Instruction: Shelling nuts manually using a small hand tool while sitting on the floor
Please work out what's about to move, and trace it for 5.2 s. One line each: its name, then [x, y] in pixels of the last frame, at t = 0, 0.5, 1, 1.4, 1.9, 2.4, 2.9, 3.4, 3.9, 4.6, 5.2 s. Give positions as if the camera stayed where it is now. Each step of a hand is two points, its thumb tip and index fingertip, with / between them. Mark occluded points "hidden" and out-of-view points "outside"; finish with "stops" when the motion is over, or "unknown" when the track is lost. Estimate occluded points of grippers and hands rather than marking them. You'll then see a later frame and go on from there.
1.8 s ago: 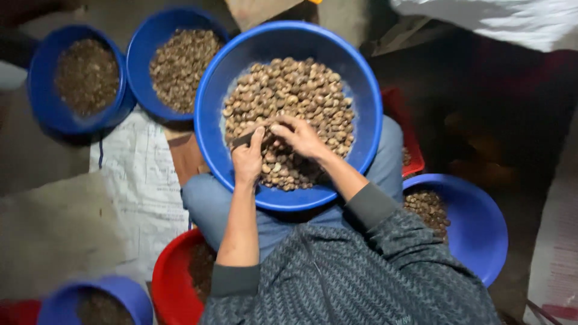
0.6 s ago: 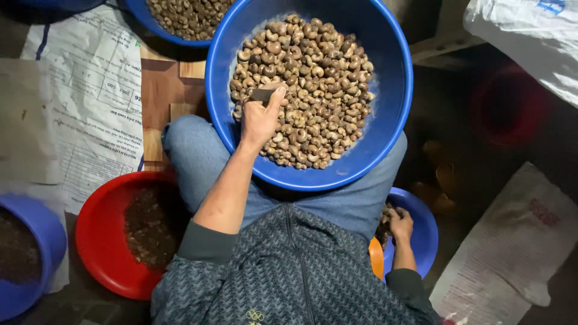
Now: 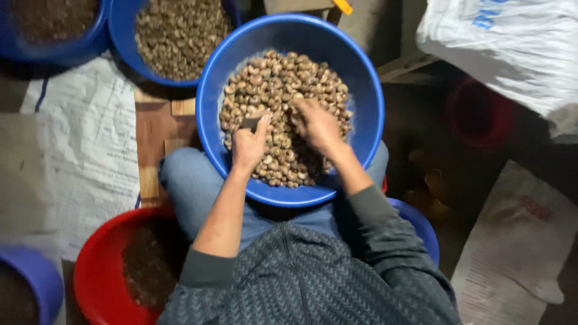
right hand: [299, 120]/[295, 104] [295, 126]/[293, 119] [279, 133]/[279, 118] [278, 130]/[277, 118] [275, 134]/[276, 122] [276, 134]/[278, 125] [275, 134]/[279, 123] [277, 134]/[278, 123] [277, 134]/[280, 124] [376, 139]/[384, 130] [391, 210]/[402, 208]

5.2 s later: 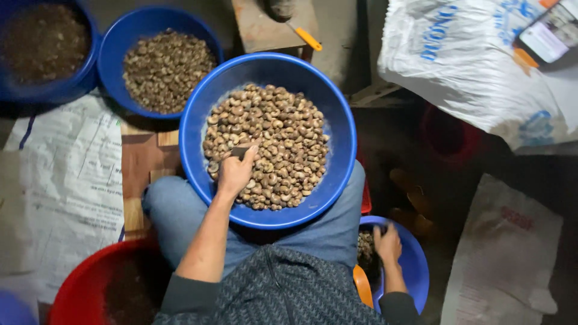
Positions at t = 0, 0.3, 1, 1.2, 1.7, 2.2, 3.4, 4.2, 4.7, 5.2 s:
small flat metal blade: [239, 153] [233, 151] [227, 152] [226, 152] [228, 152] [229, 151] [236, 153] stops
left hand: [254, 150]/[256, 150] [252, 145]/[251, 146] [247, 144]/[244, 143] [248, 145]/[246, 143] [250, 143]/[244, 143] [250, 148]/[247, 150] [257, 150]/[258, 151] [264, 148]/[263, 153] [261, 150]/[263, 149] [260, 147]/[260, 147]
right hand: [375, 227]/[386, 225] [368, 158]/[369, 151] [261, 161]/[258, 161] [260, 165]/[261, 162] [260, 169]/[260, 156] [268, 162]/[268, 157] [264, 146]/[264, 145] [267, 155]/[269, 141] [264, 153]/[260, 142] [263, 156]/[260, 142]

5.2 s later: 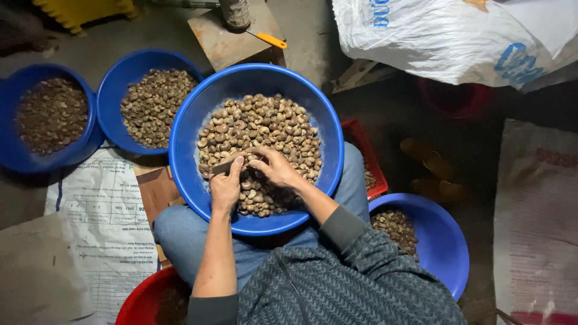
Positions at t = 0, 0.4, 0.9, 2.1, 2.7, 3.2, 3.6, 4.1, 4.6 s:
right hand: [252, 164]/[247, 151] [254, 163]/[247, 151] [255, 162]/[248, 152] [253, 158]/[251, 148] [254, 157]/[249, 148] [254, 158]/[249, 151] [302, 145]/[302, 138] [403, 208]/[408, 206] [323, 150]/[321, 140]

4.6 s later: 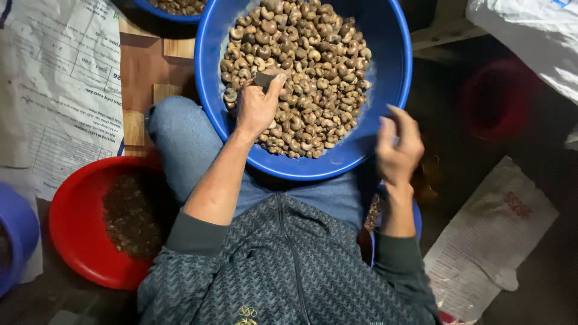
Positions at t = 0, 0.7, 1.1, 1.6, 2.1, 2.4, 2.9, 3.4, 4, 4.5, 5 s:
left hand: [284, 78]/[287, 77] [286, 85]/[286, 87] [284, 80]/[286, 78] [291, 87]/[292, 85] [295, 88]/[293, 90] [292, 89]/[291, 90] [289, 90]/[289, 89] [289, 89]/[290, 88] [288, 86]/[289, 86] [289, 89]/[291, 88] [282, 87]/[281, 89]
right hand: [383, 119]/[388, 107] [303, 104]/[312, 101] [296, 92]/[300, 83] [293, 96]/[300, 77] [291, 99]/[295, 82] [292, 101]/[296, 82] [292, 102]/[300, 88] [291, 103]/[296, 87] [292, 102]/[299, 92] [292, 102]/[298, 89] [294, 100]/[299, 84]

